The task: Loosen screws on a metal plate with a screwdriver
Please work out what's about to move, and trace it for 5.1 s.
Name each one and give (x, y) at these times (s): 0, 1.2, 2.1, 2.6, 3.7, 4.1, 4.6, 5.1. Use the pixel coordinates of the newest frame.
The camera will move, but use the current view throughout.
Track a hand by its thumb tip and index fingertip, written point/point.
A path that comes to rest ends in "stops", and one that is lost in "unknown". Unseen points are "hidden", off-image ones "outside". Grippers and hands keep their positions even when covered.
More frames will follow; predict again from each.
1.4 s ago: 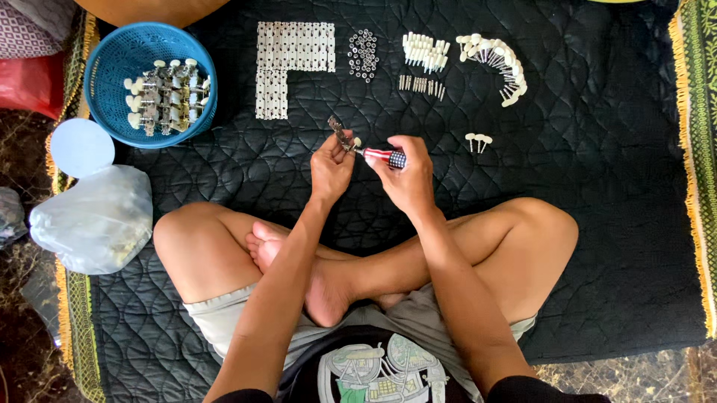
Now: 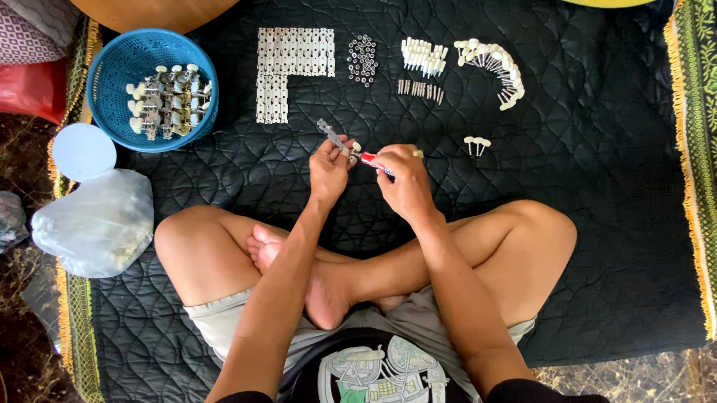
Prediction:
stars-and-stripes screwdriver: (373, 161) (374, 166) (399, 154) hidden (397, 178) stops
small metal gear: (351, 157) (349, 156) (350, 154) (359, 159) (360, 102) (360, 84) hidden hidden
right hand: (377, 170)/(371, 164) (381, 176)/(375, 160) (402, 166)/(404, 151) (380, 158)/(382, 149) (374, 112)/(370, 109) (362, 84)/(360, 83) (353, 115)/(347, 132) (365, 147)/(362, 150)

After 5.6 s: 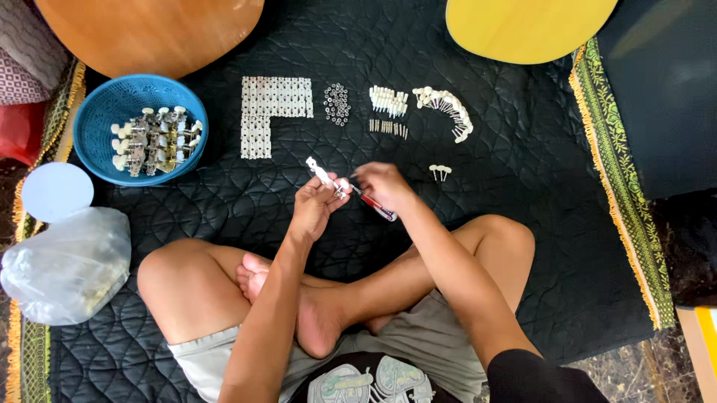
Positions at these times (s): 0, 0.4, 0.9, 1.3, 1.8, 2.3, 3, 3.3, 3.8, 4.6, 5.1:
metal tuner plate: (325, 177) (328, 178) (333, 175) (333, 174) (336, 183) (341, 179) (338, 178) (334, 174) (284, 149) (253, 155) hidden
white-knobbed tuning key: (344, 184) (347, 186) (351, 184) (352, 182) (351, 178) (481, 129) (458, 122) hidden hidden hidden hidden
metal string post: (354, 176) (412, 136) (403, 129) (407, 130) (412, 130) (412, 130) (412, 130) hidden hidden hidden hidden
left hand: (333, 182)/(336, 176) (335, 182)/(337, 176) (340, 179)/(342, 174) (341, 178)/(343, 173) (342, 187)/(342, 184) (348, 183)/(351, 177) (345, 186)/(344, 172) (341, 183)/(340, 171) (263, 170)/(258, 160) (224, 160)/(231, 152) (222, 160)/(228, 152)
right hand: (359, 176)/(355, 171) (419, 132)/(413, 134) (405, 129)/(404, 124) (381, 132)/(379, 140) (351, 185)/(348, 176) (483, 129)/(486, 122) (458, 121)/(465, 123) (351, 190)/(346, 184) (292, 165)/(291, 167) (272, 152)/(277, 145) (265, 141)/(271, 140)

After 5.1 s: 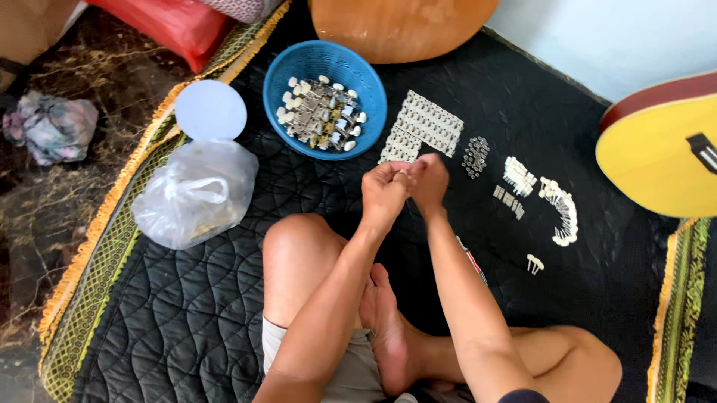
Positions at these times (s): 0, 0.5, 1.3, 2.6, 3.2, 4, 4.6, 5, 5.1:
stars-and-stripes screwdriver: (470, 259) (470, 259) (470, 259) (470, 259) (466, 252) (459, 256) (455, 255) (453, 259) (446, 256)
three-key guitar tuner assembly: hidden (319, 123) (369, 125) (468, 247) (441, 234) (439, 236) (440, 237) (445, 232) (444, 231)
left hand: (402, 174)/(410, 169) (364, 167)/(370, 164) (374, 168)/(379, 164) (479, 246)/(483, 223) (446, 229)/(454, 212) (442, 233)/(452, 223) stops
right hand: (417, 163)/(419, 164) (306, 117)/(316, 114) (365, 136)/(380, 107) (455, 268)/(461, 258) (474, 266)/(480, 260) (474, 266)/(475, 256) (473, 261)/(471, 256) (478, 262)/(457, 271) (472, 260)/(450, 268)

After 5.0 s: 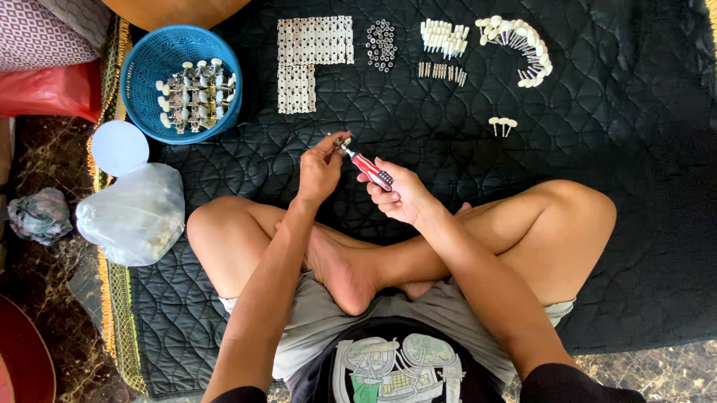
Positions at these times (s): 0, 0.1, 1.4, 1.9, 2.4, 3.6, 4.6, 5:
right hand: (375, 160)/(359, 179) (373, 160)/(358, 179) (374, 162)/(371, 161) (363, 168)/(369, 153) (380, 152)/(377, 167) (366, 169)/(368, 151) stops

